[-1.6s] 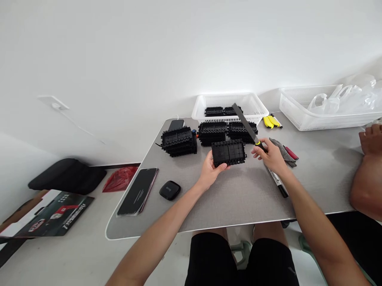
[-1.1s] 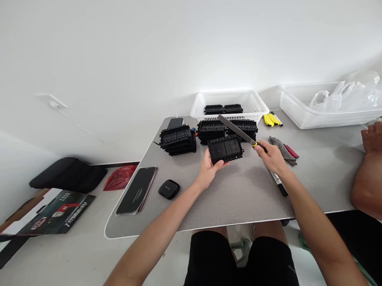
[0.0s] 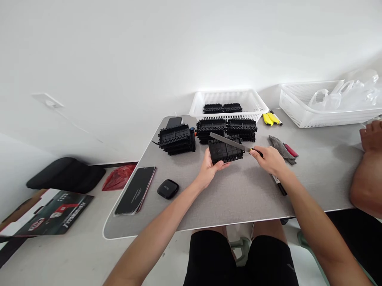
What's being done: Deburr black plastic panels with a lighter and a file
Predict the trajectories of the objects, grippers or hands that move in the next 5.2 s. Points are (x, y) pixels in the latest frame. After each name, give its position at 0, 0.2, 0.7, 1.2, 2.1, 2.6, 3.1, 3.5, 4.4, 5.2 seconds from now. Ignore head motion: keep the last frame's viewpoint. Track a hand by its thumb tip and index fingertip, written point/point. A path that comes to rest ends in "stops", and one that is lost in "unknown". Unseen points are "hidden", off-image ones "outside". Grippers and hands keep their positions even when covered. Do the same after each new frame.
black plastic panel: (226, 149) (227, 150) (227, 151) (225, 150) (224, 150) (224, 149) (223, 149) (222, 149) (222, 148) (219, 147)
metal file with black and yellow handle: (237, 145) (231, 151) (237, 148) (236, 147) (233, 151) (234, 151) (240, 148) (243, 146) stops
right hand: (249, 153)/(254, 160) (247, 155)/(252, 162) (248, 154)/(255, 163) (250, 153)/(258, 162) (248, 154)/(258, 162) (248, 155)/(258, 163) (252, 153)/(258, 161) (256, 151)/(261, 160) (257, 151)/(262, 159) (257, 150)/(268, 158)

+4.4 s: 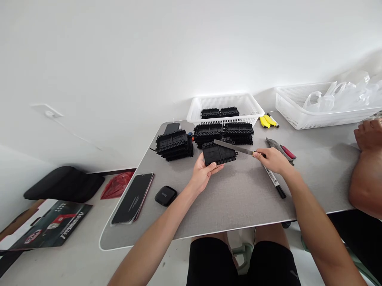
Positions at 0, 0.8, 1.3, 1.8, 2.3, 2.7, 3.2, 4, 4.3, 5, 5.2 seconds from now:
black plastic panel: (219, 153) (216, 151) (215, 151) (215, 150) (216, 149) (224, 154) (234, 159) (220, 164) (219, 164) (216, 161) (216, 161)
metal file with black and yellow handle: (241, 149) (240, 149) (247, 145) (244, 146) (244, 140) (249, 136) (261, 130) (223, 153) (227, 151) (222, 154) (221, 155)
left hand: (218, 163)/(214, 151) (217, 162)/(211, 149) (216, 161)/(211, 150) (216, 161)/(211, 150) (218, 162)/(213, 151) (222, 164)/(220, 154) (228, 168)/(224, 159) (221, 164)/(216, 157) (219, 163)/(214, 156) (217, 162)/(211, 154) (216, 162)/(211, 155)
right hand: (254, 154)/(260, 162) (254, 153)/(265, 161) (256, 151)/(267, 159) (255, 151)/(266, 160) (250, 147)/(249, 157) (240, 157)/(239, 150) (247, 148)/(247, 148) (236, 161)/(242, 171) (239, 159)/(245, 168) (235, 162)/(241, 173) (234, 162)/(241, 174)

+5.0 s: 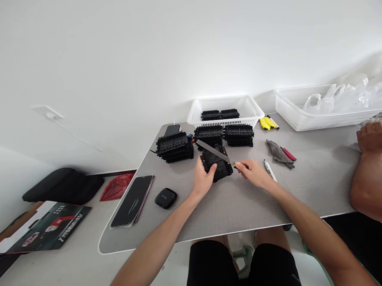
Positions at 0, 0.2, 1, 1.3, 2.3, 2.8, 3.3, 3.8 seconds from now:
black plastic panel: (217, 163) (217, 163) (215, 163) (215, 163) (213, 162) (213, 162) (214, 160) (227, 159)
metal file with black and yellow handle: (223, 156) (221, 157) (225, 154) (226, 153) (221, 157) (224, 154) (231, 145) (244, 138)
left hand: (218, 164)/(211, 156) (217, 164)/(211, 157) (215, 163)/(209, 157) (214, 163)/(208, 158) (213, 162)/(206, 158) (213, 162)/(206, 158) (212, 159)/(207, 153) (219, 164)/(214, 156)
right hand: (236, 164)/(242, 175) (235, 164)/(242, 176) (238, 161)/(245, 172) (238, 161)/(245, 172) (234, 164)/(240, 176) (236, 163)/(243, 173) (237, 158)/(239, 167) (241, 157)/(245, 157)

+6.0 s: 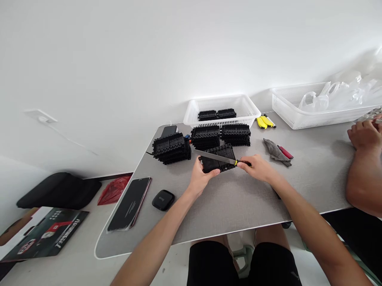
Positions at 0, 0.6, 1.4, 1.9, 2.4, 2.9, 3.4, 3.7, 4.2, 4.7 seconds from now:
metal file with black and yellow handle: (223, 158) (233, 152) (228, 160) (234, 153) (239, 150) (234, 154) (235, 153) (235, 152) (234, 153) (240, 150)
right hand: (240, 163)/(246, 169) (245, 159)/(252, 167) (243, 164)/(248, 168) (248, 159)/(252, 164) (252, 157)/(259, 164) (250, 159)/(257, 166) (251, 158)/(258, 165) (251, 158)/(258, 165) (251, 158)/(258, 165) (253, 156)/(261, 164)

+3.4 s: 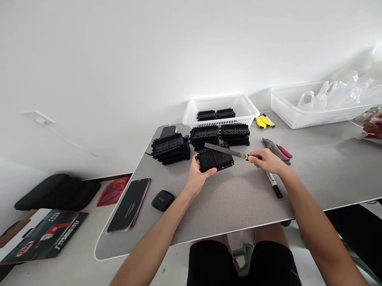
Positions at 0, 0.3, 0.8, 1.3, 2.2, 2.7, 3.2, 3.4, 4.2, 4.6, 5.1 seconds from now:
metal file with black and yellow handle: (234, 153) (234, 152) (234, 153) (239, 150) (239, 149) (235, 152) (235, 153) (239, 150) (232, 155) (234, 152) (240, 146)

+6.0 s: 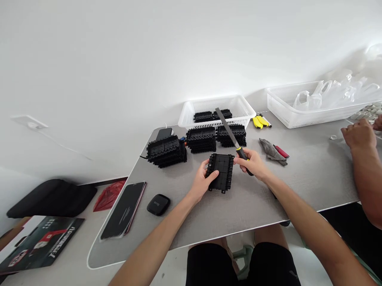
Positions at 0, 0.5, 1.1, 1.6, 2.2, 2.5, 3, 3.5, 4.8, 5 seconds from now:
black plastic panel: (220, 172) (213, 168) (211, 165) (210, 165) (207, 164) stops
metal file with black and yellow handle: (235, 141) (216, 158) (218, 155) (217, 154) (219, 152) (220, 149) (219, 151) (223, 148) (219, 150) (219, 150)
left hand: (220, 170)/(214, 161) (213, 166)/(206, 160) (211, 166)/(204, 159) (210, 165)/(203, 159) (207, 164)/(199, 158) (206, 164)/(199, 158) (208, 164)/(200, 158) (207, 164)/(199, 158) (204, 163)/(197, 158) (204, 162)/(197, 157)
right hand: (234, 159)/(239, 160) (228, 164)/(232, 175) (229, 163)/(233, 173) (230, 163)/(236, 172) (232, 161)/(238, 170) stops

